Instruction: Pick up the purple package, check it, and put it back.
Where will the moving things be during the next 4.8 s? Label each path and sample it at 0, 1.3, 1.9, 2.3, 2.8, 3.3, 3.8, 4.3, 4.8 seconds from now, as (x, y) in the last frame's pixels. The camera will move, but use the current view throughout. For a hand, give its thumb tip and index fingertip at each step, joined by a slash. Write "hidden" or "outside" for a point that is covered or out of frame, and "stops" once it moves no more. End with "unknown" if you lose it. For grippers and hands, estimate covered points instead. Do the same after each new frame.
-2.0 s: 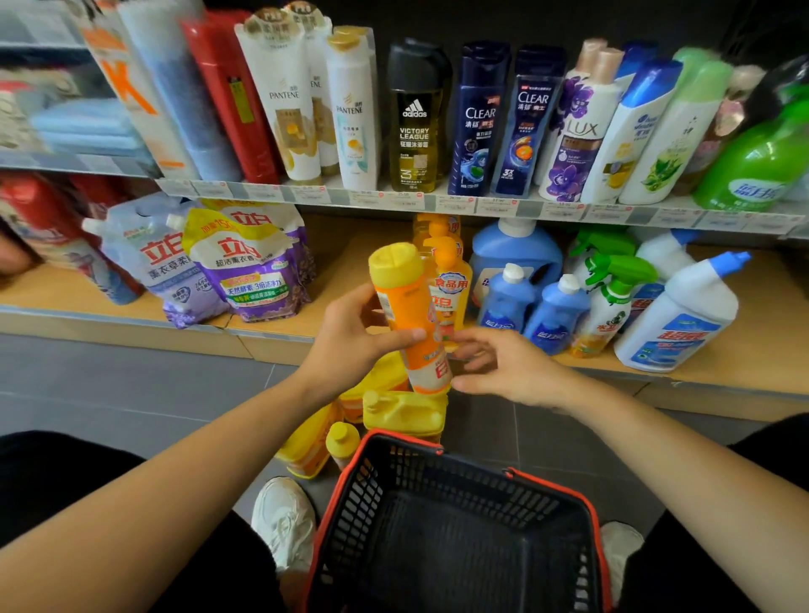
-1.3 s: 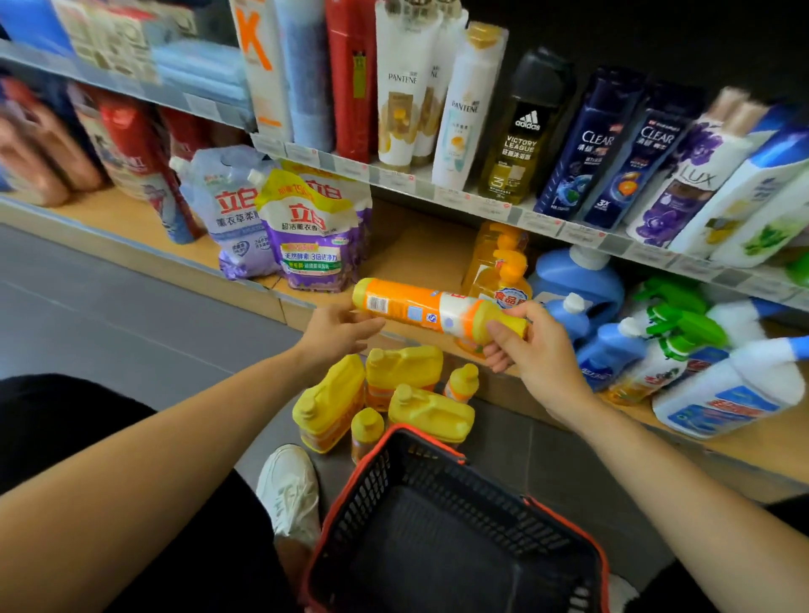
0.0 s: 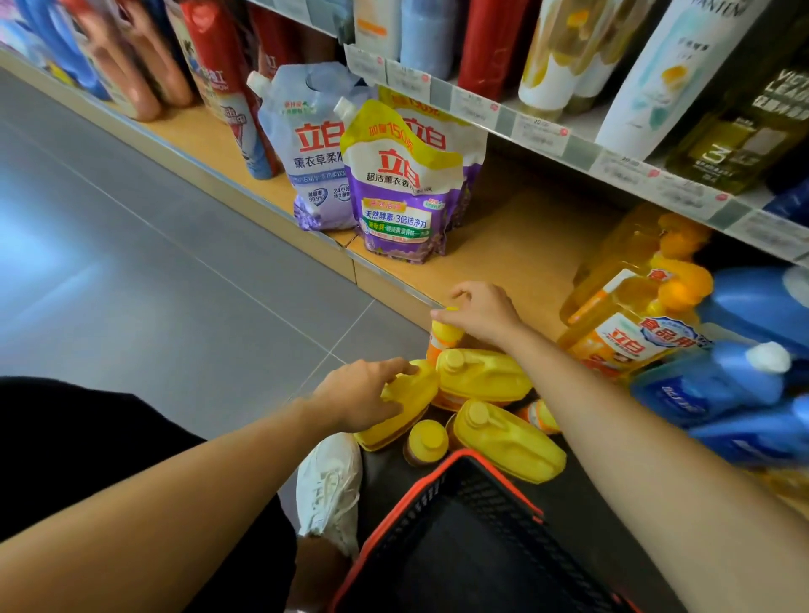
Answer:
purple and white pouch with yellow top: (399, 185) (503, 233) (627, 373) (679, 457) outside (798, 595) outside (799, 594) outside
left hand: (404, 401)/(415, 361) (415, 179)/(421, 166) (731, 312)/(698, 324) outside outside outside outside outside (656, 441)/(614, 426)
right hand: (430, 313)/(448, 297) (596, 142)/(595, 169) outside outside outside outside outside outside outside

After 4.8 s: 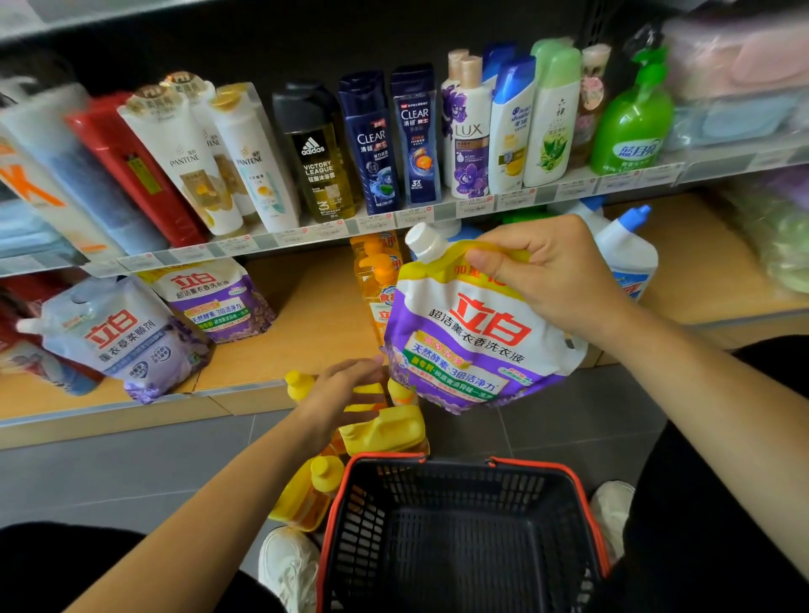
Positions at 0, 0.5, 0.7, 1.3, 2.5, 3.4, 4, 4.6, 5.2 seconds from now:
purple and white pouch with yellow top: (478, 331) (475, 308) (452, 295) (412, 360) (484, 367) (487, 329) (474, 320) (454, 354) (419, 343)
left hand: (385, 355)/(383, 365) (390, 343)/(391, 353) (360, 312)/(352, 327) (402, 307)/(391, 305) (476, 407)/(470, 351) (493, 431)/(508, 363) (431, 394)/(413, 352) (423, 318)/(412, 340) (396, 269)/(400, 288)
right hand: (473, 247)/(462, 258) (516, 213)/(506, 226) (536, 238)/(532, 252) (453, 311)/(448, 291) (485, 277)/(471, 273) (503, 253)/(489, 246) (504, 236)/(492, 229) (509, 256)/(496, 255) (418, 360)/(438, 358)

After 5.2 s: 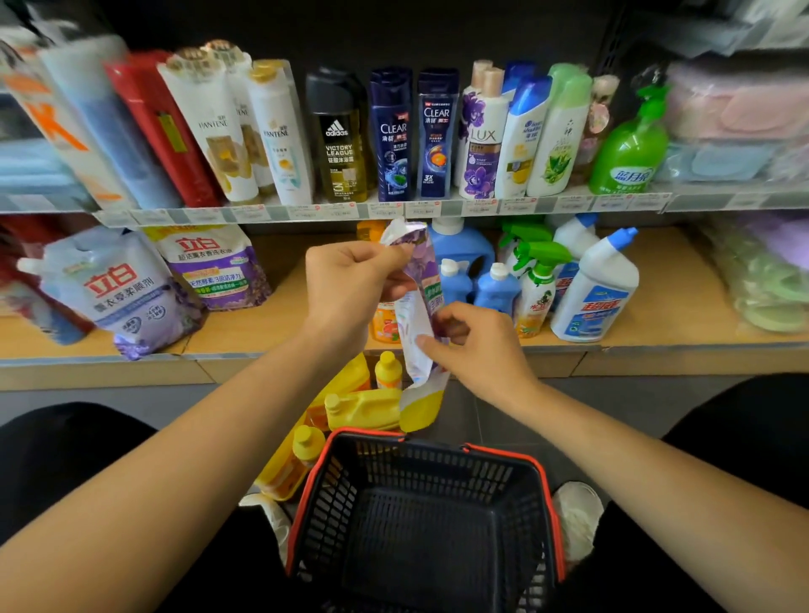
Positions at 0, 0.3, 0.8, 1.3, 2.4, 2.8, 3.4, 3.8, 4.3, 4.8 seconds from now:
purple and white pouch with yellow top: (418, 319) (424, 345) (426, 335) (390, 314) (267, 336) (244, 361) (254, 429) (244, 441) (233, 444) (239, 444)
purple and white pouch with yellow top: (211, 265) (211, 265) (211, 265) (211, 265) (211, 265) (211, 265) (211, 265) (211, 265) (210, 267) (224, 288)
left hand: (406, 248)/(408, 266) (400, 262)/(386, 237) (399, 267)/(392, 275) (349, 243)/(350, 255) (133, 310)/(145, 320) (155, 384)/(151, 380) (190, 421)/(186, 434) (178, 428)/(190, 421) (157, 428)/(166, 423) (200, 374)/(202, 367)
right hand: (415, 335)/(433, 336) (450, 309)/(474, 335) (459, 303)/(461, 315) (470, 336)/(465, 335) (330, 282)/(330, 293) (186, 299)/(197, 307) (203, 373)/(206, 375) (247, 295)/(264, 274) (241, 267)/(249, 271) (251, 291)/(262, 282)

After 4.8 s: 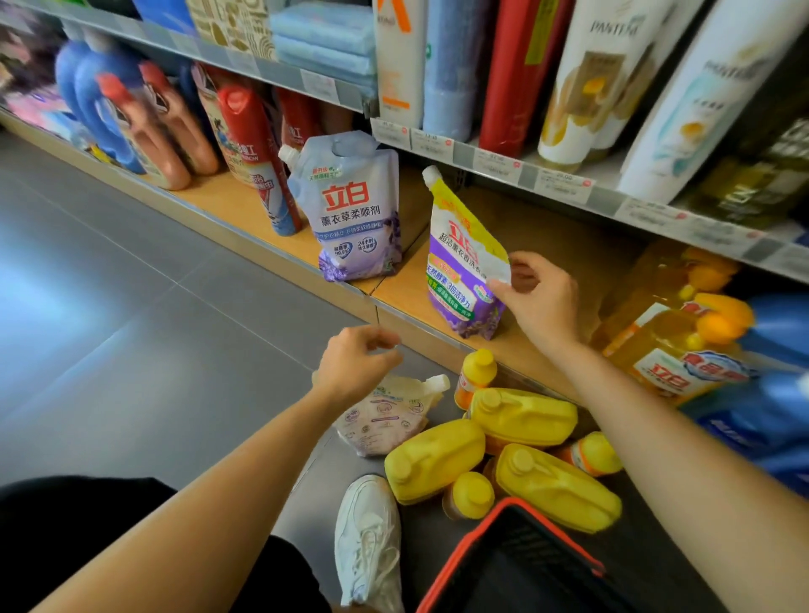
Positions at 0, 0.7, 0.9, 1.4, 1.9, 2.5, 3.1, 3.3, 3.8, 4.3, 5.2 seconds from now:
purple and white pouch with yellow top: (465, 263) (574, 305) (661, 353) outside outside outside outside outside hidden outside outside
left hand: (397, 352)/(400, 341) (461, 245)/(464, 234) (523, 241)/(525, 229) outside outside outside outside outside (716, 521)/(649, 457) (700, 427)/(691, 423) outside
right hand: (491, 279)/(505, 270) (630, 213)/(616, 207) (776, 245)/(765, 258) outside outside outside outside outside outside outside outside

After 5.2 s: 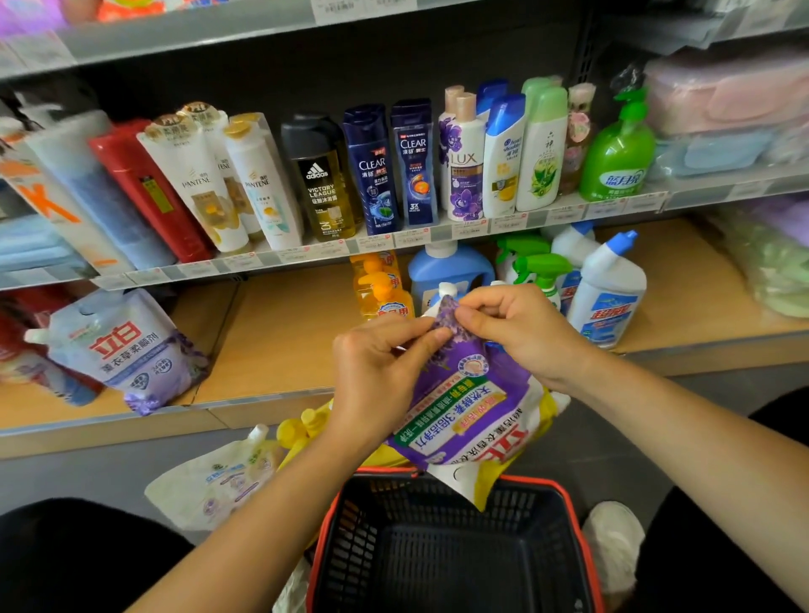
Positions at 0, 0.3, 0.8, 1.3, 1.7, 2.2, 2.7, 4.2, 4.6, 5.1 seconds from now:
purple and white pouch with yellow top: (470, 404) (469, 354) (508, 354) (498, 343) (483, 372) (486, 341) (452, 361) (430, 338) (294, 315) (233, 321)
left hand: (440, 332)/(440, 322) (463, 359)/(461, 318) (508, 450)/(520, 404) (456, 401)/(440, 361) (448, 390)/(441, 395) (423, 374)/(416, 351) (413, 326)/(406, 336) (348, 368)/(355, 375) (201, 302)/(205, 309) (167, 282)/(166, 289)
right hand: (458, 312)/(446, 318) (474, 291)/(465, 298) (506, 264)/(502, 263) (506, 257)/(501, 257) (491, 284)/(485, 289) (504, 255)/(498, 256) (529, 252)/(516, 251) (464, 256)/(474, 270) (364, 289)/(378, 304) (318, 334)/(318, 339)

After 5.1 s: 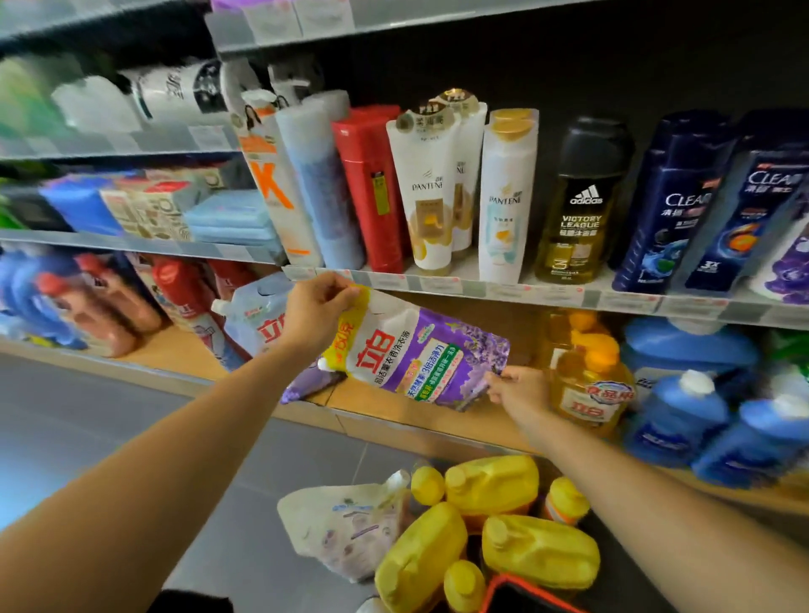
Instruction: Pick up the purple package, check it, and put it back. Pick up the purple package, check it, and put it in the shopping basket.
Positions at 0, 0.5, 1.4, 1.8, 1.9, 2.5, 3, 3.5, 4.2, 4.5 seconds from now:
purple and white pouch with yellow top: (345, 525) (345, 525) (345, 525) (345, 525) (345, 525) (344, 524) (347, 515) (341, 527) outside outside
purple and white pouch with yellow top: (411, 349) (411, 358) (428, 344) (399, 330) stops
pale lavender softener pouch: (263, 322) (263, 322) (263, 322) (263, 322) (263, 322) (263, 322) (303, 344) (300, 391) (548, 558) outside
left hand: (356, 289)/(354, 297) (406, 317)/(406, 303) (386, 319)/(383, 321) (365, 336)/(364, 312) (362, 360)/(358, 340) (266, 367)/(240, 355) (268, 348)/(262, 344) (274, 359)/(264, 366) (551, 540)/(534, 562) outside
right hand: (485, 379)/(483, 386) (435, 362)/(439, 356) (455, 361)/(452, 370) (421, 344)/(425, 338) (422, 356)/(439, 338) (399, 493)/(392, 479) (393, 473)/(412, 480) (397, 485)/(397, 467) (583, 517)/(562, 452) outside/(713, 588)

